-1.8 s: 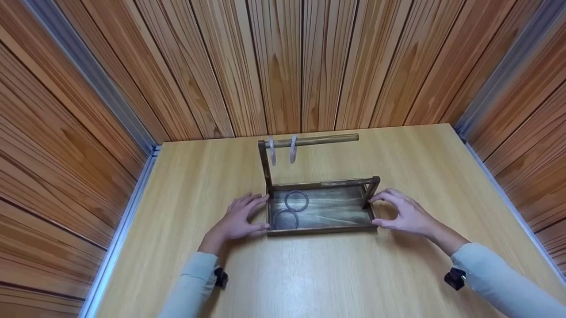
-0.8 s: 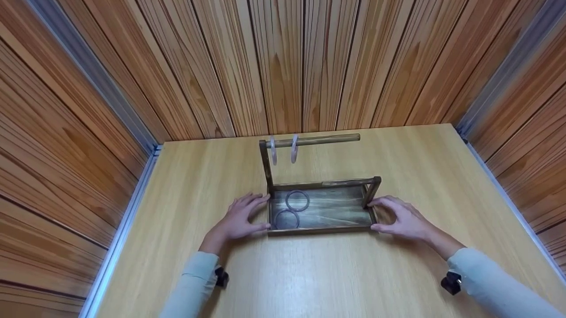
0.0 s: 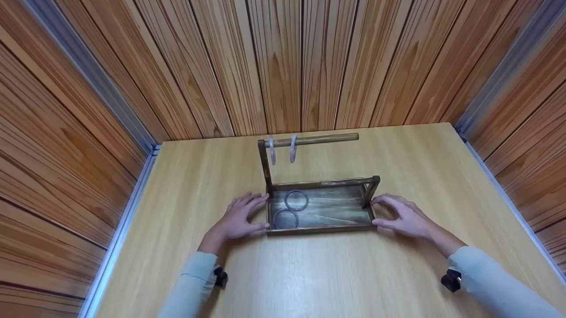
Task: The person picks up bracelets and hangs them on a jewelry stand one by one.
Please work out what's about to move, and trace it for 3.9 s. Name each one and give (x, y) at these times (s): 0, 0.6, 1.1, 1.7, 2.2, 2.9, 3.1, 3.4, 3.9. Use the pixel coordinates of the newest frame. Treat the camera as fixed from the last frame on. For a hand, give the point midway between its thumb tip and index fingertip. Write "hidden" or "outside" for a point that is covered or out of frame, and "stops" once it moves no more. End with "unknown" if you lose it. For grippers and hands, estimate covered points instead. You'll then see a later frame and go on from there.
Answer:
left hand: (274, 211) (274, 211) (277, 210) (285, 216) (291, 220) stops

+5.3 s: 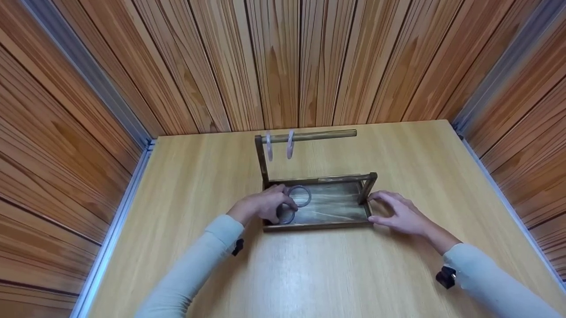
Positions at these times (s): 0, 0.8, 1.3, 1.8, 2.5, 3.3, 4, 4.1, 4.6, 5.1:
translucent pale pink bangle: (283, 213) (288, 208) (288, 207) (293, 205) (298, 203) (312, 194) (321, 186) (323, 186) (333, 182) (338, 180)
left hand: (290, 218) (294, 210) (295, 206) (300, 205) (305, 202) (318, 193) (327, 186) (328, 185) (338, 184) (342, 182)

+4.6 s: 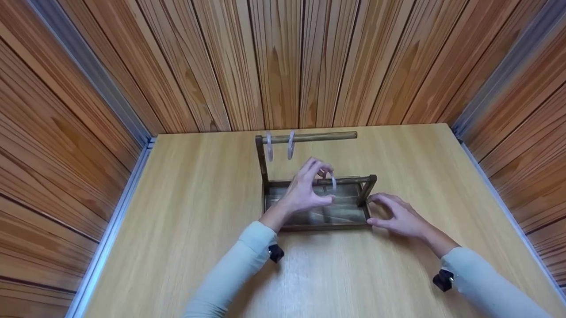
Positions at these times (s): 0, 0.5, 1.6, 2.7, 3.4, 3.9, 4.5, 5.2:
translucent pale pink bangle: (333, 184) (337, 181) (354, 176) (360, 179) (359, 183) stops
left hand: (337, 186) (342, 184) (358, 177) (365, 181) stops

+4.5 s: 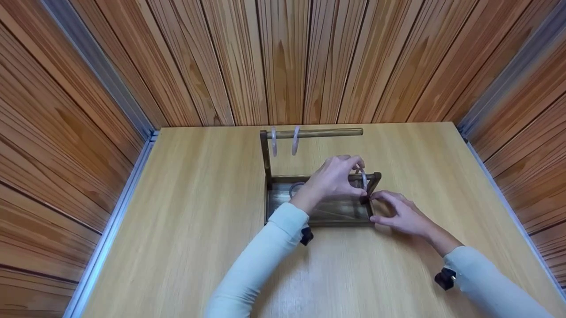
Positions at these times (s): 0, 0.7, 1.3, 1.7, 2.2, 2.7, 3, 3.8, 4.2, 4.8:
left hand: (369, 182) (366, 179) (353, 182) (342, 183) (329, 185) (317, 188) (312, 193) (312, 193) (313, 196) (313, 199)

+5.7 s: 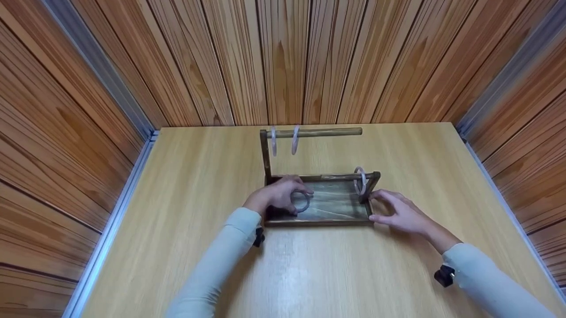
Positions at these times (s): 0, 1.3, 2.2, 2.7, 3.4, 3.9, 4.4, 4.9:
translucent pale pink bangle: (299, 201) (299, 203) (300, 195) (297, 194) (295, 193) (299, 193) (305, 192) (313, 189)
left hand: (309, 205) (308, 209) (309, 199) (306, 197) (304, 196) (307, 195) (312, 193) (321, 189)

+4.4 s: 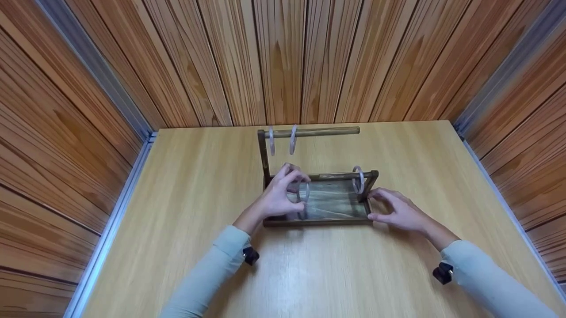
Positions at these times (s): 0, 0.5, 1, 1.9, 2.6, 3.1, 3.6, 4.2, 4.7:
translucent pale pink bangle: (303, 192) (312, 189) (318, 184) (327, 181) (334, 178) stops
left hand: (311, 193) (320, 189) (326, 185) (335, 181) (342, 179) stops

